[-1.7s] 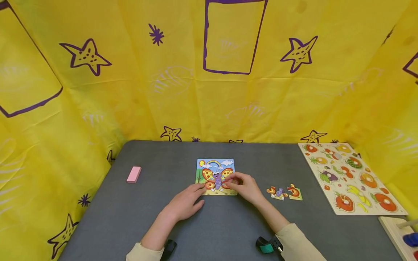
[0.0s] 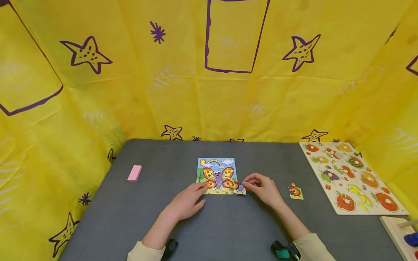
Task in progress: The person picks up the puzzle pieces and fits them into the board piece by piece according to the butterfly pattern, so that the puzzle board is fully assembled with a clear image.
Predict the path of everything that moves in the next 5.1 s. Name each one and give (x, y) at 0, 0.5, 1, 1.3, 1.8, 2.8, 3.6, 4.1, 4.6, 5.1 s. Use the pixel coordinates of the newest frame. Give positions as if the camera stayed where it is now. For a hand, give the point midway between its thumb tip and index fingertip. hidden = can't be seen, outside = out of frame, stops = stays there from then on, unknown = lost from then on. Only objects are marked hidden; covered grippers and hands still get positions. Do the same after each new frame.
puzzle piece with purple body and wing: (237, 188) (216, 182) stops
puzzle piece with orange wing: (296, 191) (296, 191) (296, 191) (296, 191) (296, 191) (296, 191) (296, 191) (290, 191) (243, 186) (228, 181)
left hand: (204, 195) (205, 194) (205, 195) (206, 195) (207, 194) (217, 195) stops
right hand: (242, 185) (222, 181) (218, 182) (218, 183) (218, 187) (246, 185) (294, 193) (288, 189) (245, 180) (229, 177)

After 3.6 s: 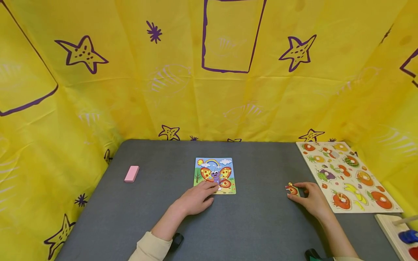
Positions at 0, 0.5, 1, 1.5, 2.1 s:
puzzle piece with orange wing: (293, 190) (287, 190) (241, 186) (226, 180) (225, 183)
right hand: (291, 193) (285, 188) (242, 180) (226, 177) (224, 180)

